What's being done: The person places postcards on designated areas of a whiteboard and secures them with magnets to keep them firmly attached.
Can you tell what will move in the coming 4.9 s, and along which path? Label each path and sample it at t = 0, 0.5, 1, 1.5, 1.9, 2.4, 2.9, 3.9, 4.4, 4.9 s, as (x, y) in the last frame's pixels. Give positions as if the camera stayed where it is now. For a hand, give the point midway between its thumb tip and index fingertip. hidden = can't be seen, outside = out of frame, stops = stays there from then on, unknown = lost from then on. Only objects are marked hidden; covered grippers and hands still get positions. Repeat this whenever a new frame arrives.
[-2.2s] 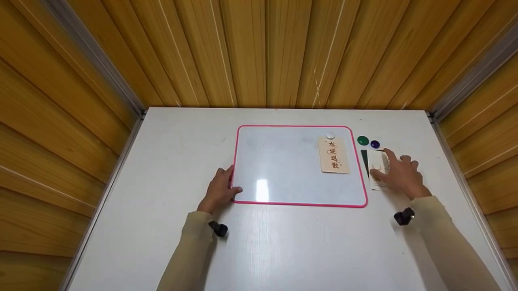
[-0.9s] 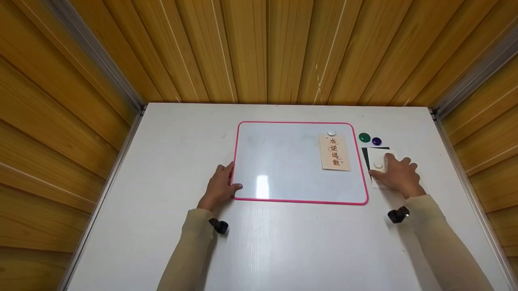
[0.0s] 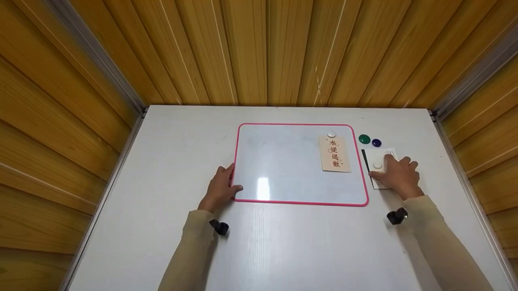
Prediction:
white postcard with yellow moon design: (383, 168) (383, 167) (383, 165) (381, 163) (378, 158) (374, 152) (365, 148) (351, 144) (340, 143) (332, 143)
right hand: (383, 170) (384, 168) (395, 162) (391, 159) (389, 154) (384, 148) (376, 143) (362, 139) (350, 137) (342, 138)

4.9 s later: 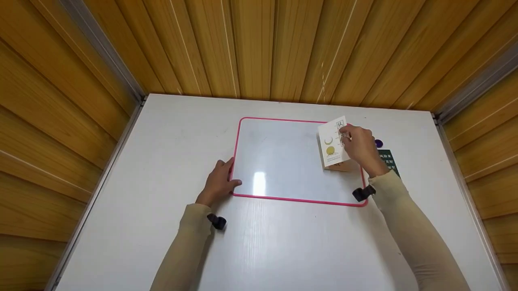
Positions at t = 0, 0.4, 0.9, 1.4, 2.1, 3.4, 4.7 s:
white postcard with yellow moon design: (334, 141) (328, 141) (320, 141) (313, 139) (307, 141) (300, 146) (298, 150)
right hand: (345, 137) (338, 137) (329, 136) (322, 135) (317, 137) (310, 140) (304, 153)

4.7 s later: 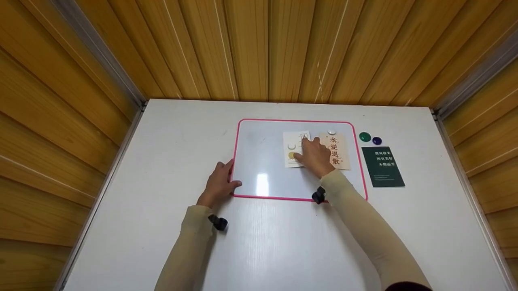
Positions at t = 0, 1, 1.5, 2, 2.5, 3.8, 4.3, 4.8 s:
right hand: (302, 152) (302, 152) (302, 152) (303, 149) (303, 145) (321, 138) (332, 133) (340, 132)

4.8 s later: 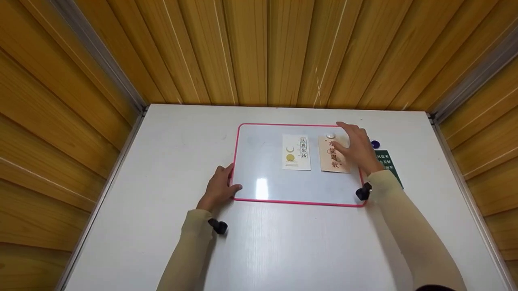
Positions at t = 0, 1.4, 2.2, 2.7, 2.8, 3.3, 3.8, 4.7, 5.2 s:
right hand: (339, 135) (366, 138) (376, 145) stops

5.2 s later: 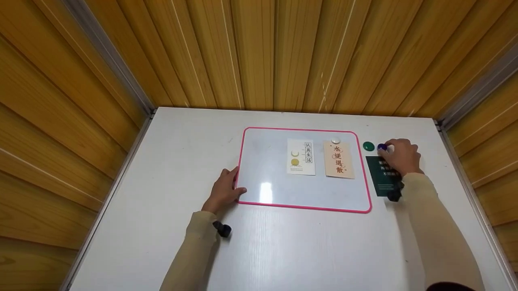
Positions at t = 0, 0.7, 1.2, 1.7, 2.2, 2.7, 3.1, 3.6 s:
round dark blue magnet: (382, 147) (375, 141) (369, 137) (361, 134) (352, 132) (342, 130) (335, 129) (326, 128)
right hand: (385, 150) (379, 144) (373, 141) (365, 138) (356, 136) (346, 134) (339, 133) (330, 132)

